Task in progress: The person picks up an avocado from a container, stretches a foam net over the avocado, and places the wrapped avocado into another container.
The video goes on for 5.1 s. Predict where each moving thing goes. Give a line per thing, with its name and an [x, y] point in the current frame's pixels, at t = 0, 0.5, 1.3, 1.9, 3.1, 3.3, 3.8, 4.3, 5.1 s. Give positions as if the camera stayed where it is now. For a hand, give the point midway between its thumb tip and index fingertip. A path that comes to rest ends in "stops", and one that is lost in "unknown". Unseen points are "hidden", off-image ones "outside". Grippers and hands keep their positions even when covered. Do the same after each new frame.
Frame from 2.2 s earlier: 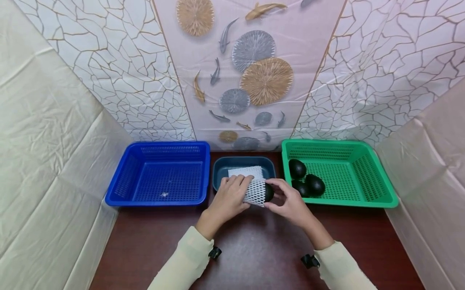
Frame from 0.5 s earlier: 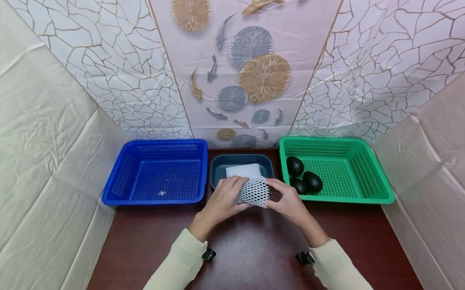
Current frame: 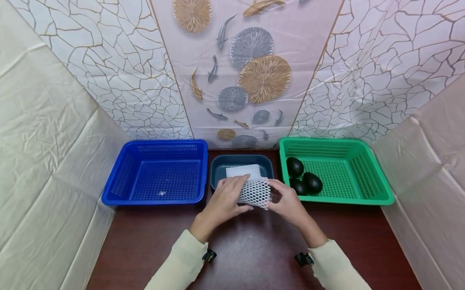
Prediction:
dark avocado: [257, 192] [257, 191] [255, 192] [255, 193] [220, 176] [210, 171] [186, 166] [182, 169] [187, 179]
white foam net: [254, 192] [254, 191] [254, 193] [255, 193] [222, 174] [212, 169] [188, 164] [183, 168] [188, 178]
left hand: [255, 191] [250, 190] [254, 191] [259, 191] [227, 174] [216, 169] [193, 165] [187, 168] [192, 176]
right hand: [270, 190] [273, 189] [270, 191] [266, 191] [284, 183] [291, 182] [303, 178] [308, 172] [309, 170]

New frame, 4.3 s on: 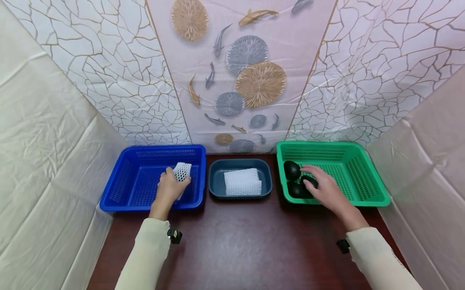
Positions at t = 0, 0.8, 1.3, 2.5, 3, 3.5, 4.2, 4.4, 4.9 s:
dark avocado: [180, 173] [185, 183] [185, 187] stops
white foam net: [182, 172] [186, 182] [186, 186] stops
left hand: [185, 173] [190, 180] [193, 183] [194, 168] [211, 164] [236, 185] [236, 197] [235, 197] [232, 196]

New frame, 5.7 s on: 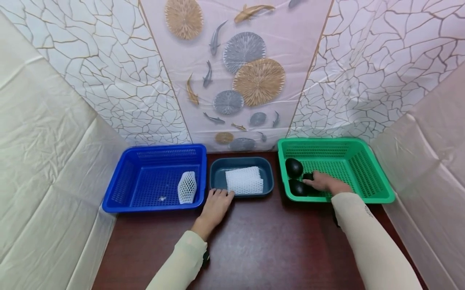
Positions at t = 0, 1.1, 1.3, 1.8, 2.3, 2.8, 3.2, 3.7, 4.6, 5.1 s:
dark avocado: [309, 180] [311, 177] [311, 177] [310, 177] [307, 177] [301, 182] [298, 186] [291, 190] [272, 210] [267, 214]
right hand: [313, 175] [312, 174] [312, 173] [309, 172] [306, 172] [301, 177] [296, 181] [290, 185] [270, 205] [267, 211]

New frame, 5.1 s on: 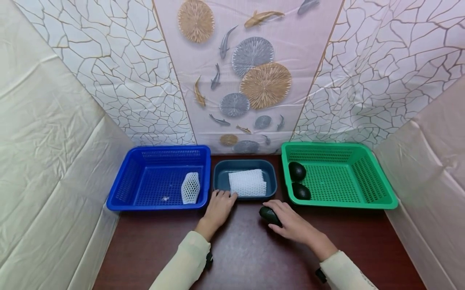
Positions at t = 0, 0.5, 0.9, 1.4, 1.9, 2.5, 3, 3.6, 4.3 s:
left hand: [237, 196] [237, 196] [237, 196] [237, 196] [237, 192] [244, 181] stops
right hand: [270, 213] [268, 217] [267, 219] [267, 220] [267, 220] [266, 218] [267, 214] [270, 208] [279, 190]

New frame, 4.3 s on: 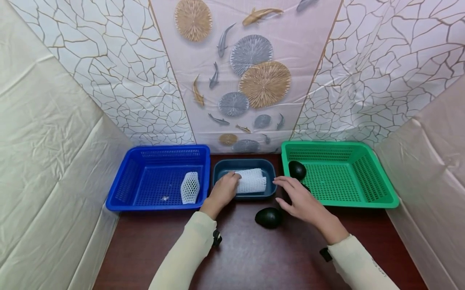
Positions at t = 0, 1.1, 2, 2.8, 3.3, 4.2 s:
white foam net: [250, 185] [253, 180] [255, 182] [258, 183] stops
left hand: [244, 180] [245, 176] [248, 179] [252, 178] [264, 176] [263, 174]
right hand: [279, 190] [276, 181] [276, 178] [275, 181] stops

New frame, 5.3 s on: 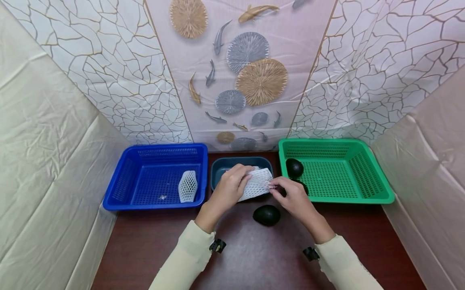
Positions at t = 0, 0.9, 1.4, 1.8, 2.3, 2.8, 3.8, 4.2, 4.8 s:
white foam net: [255, 184] [257, 189] [257, 188] [255, 188] [252, 189] [251, 185] [251, 184] [253, 188] [254, 198]
left hand: [257, 172] [261, 181] [262, 181] [262, 180] [259, 179] [254, 173] [254, 177] [258, 181] [261, 182]

